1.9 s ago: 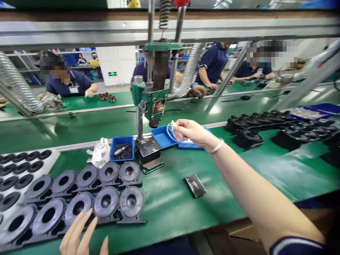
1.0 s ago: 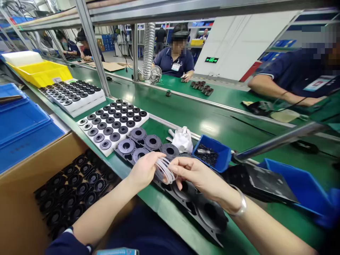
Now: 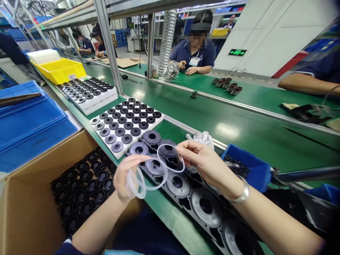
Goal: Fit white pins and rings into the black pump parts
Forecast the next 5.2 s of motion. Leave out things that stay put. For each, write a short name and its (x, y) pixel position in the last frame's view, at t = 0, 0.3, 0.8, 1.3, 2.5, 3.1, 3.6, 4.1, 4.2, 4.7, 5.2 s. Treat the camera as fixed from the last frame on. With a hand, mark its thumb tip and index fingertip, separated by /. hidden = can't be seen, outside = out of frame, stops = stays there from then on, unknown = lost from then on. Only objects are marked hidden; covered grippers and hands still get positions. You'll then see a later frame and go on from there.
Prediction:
bunch of white rings: (140, 181) (114, 170) (140, 168) (140, 169) (145, 160) (152, 172) (132, 175) (149, 181) (147, 182) (152, 183) (159, 187)
white ring: (171, 158) (157, 139) (152, 137) stops
white ring: hidden hidden hidden hidden hidden (164, 158) (172, 148) stops
left hand: (136, 168)/(140, 161) (120, 150)/(125, 153) (148, 149)/(153, 140) (146, 151)/(155, 142) (150, 143)/(153, 140) (156, 158)/(162, 144) (138, 157)/(148, 150) (160, 160)/(171, 153) (159, 160)/(170, 153) (160, 163)/(173, 156) (169, 166)/(177, 155)
right hand: (176, 148)/(179, 154) (160, 131)/(163, 135) (156, 130)/(157, 132) (154, 129)/(158, 133) (160, 136)/(162, 141) (167, 151)/(171, 156) (175, 139)/(180, 147) (170, 138)/(174, 142) (170, 137)/(174, 143) (172, 138)/(174, 143) (177, 143)/(181, 148)

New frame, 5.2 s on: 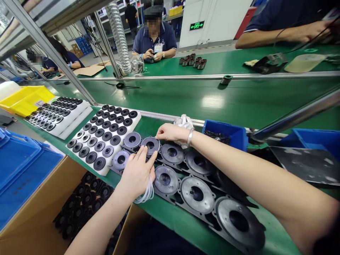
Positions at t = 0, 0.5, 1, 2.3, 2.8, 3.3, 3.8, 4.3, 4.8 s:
bunch of white rings: (146, 193) (146, 192) (155, 185) (156, 205) (152, 202) (156, 204) (156, 203) (162, 204) (168, 208)
white ring: hidden hidden hidden (171, 173) (171, 152) stops
left hand: (152, 166)/(157, 152) (149, 163)/(154, 152) (154, 167)/(157, 153) (154, 182)/(163, 165) (166, 174)/(172, 161) (170, 177)/(177, 165) (170, 177)/(179, 163) (173, 178)/(181, 164) (176, 178)/(182, 162)
right hand: (156, 138)/(161, 142) (159, 131)/(162, 135) (158, 174)/(167, 175) (176, 168)/(181, 172) (178, 146)/(180, 150) (181, 145)/(184, 151) (179, 144)/(181, 149) (181, 143)/(183, 148) (186, 146)/(187, 150)

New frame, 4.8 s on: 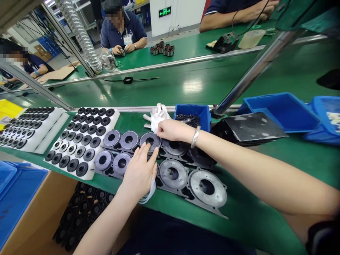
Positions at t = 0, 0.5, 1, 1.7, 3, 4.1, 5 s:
bunch of white rings: (149, 193) (148, 183) (165, 177) (154, 191) (167, 196) (193, 183) (186, 203)
left hand: (154, 164)/(157, 149) (149, 157)/(153, 147) (155, 160)/(163, 150) (162, 164)/(170, 154) (174, 170)/(182, 156) (181, 163)/(189, 151) (207, 179)/(208, 162)
right hand: (160, 133)/(162, 137) (157, 141)/(163, 146) (166, 171)/(173, 170) (178, 137)/(180, 139) (182, 133)/(183, 138) (203, 179)/(202, 177) (218, 148)/(216, 147)

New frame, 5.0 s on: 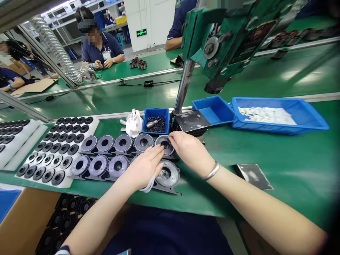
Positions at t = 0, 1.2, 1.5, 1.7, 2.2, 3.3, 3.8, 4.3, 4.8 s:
bunch of white rings: (148, 186) (152, 190) (159, 194) (162, 196) (166, 197) (130, 178) (104, 184) (57, 215) (77, 208)
white ring: hidden hidden hidden hidden hidden hidden (107, 178) (87, 170) (78, 166)
left hand: (163, 164)/(165, 151) (163, 167)/(168, 154) (168, 169)/(171, 154) (171, 168)/(172, 153) (172, 170)/(173, 153) (130, 156)/(133, 147) (107, 169)/(111, 159) (51, 198)/(56, 180) (76, 189)/(76, 174)
right hand: (171, 139)/(171, 139) (175, 139)/(172, 141) (179, 141)/(176, 142) (179, 141)/(177, 142) (182, 143)/(180, 145) (128, 175)/(132, 173) (95, 174)/(110, 174) (80, 161)/(93, 159) (78, 157)/(83, 158)

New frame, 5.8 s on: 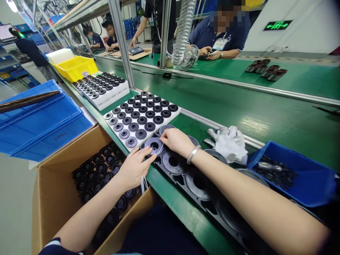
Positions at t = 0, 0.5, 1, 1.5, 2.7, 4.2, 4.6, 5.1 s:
bunch of white rings: (143, 183) (149, 185) (148, 179) (155, 185) (159, 204) (191, 201) (200, 202) (191, 201)
white ring: hidden hidden hidden (167, 168) (173, 161) (178, 163) stops
left hand: (146, 166)/(157, 156) (149, 167)/(160, 155) (149, 161)/(157, 151) (156, 163)/(160, 150) (165, 184)/(176, 175) (184, 175)/(187, 168) (189, 185)/(192, 170) (187, 186)/(191, 178)
right hand: (163, 138)/(163, 142) (168, 143)/(168, 147) (164, 144)/(166, 148) (171, 157)/(175, 163) (181, 151)/(181, 155) (198, 197)/(200, 200) (208, 195)/(207, 197) (205, 189)/(201, 191)

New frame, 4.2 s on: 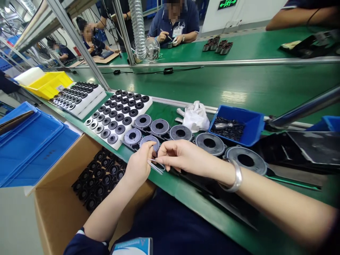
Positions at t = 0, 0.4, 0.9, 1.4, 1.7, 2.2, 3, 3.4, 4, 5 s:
bunch of white rings: (156, 167) (163, 165) (161, 168) (155, 169) (156, 173) (151, 170) (161, 194) (162, 194) (170, 199) (187, 177)
white ring: hidden hidden (164, 160) (161, 159) (161, 160) (171, 155) (171, 155) (170, 155) (172, 154) (175, 153)
left hand: (151, 150)/(155, 144) (156, 157)/(159, 145) (156, 158)/(160, 152) (159, 160)/(161, 159) (158, 160)/(163, 162) (147, 161)/(155, 155) (164, 178)/(173, 166) (164, 178)/(175, 166) (172, 180)/(180, 165) (178, 168)/(184, 157)
right hand: (155, 161)/(161, 163) (162, 156)/(167, 159) (163, 154)/(165, 157) (164, 159)/(167, 161) (166, 160)/(167, 162) (176, 148)/(178, 152) (178, 144)/(179, 148) (178, 143)/(178, 147) (185, 146)/(185, 150) (190, 175)/(192, 178)

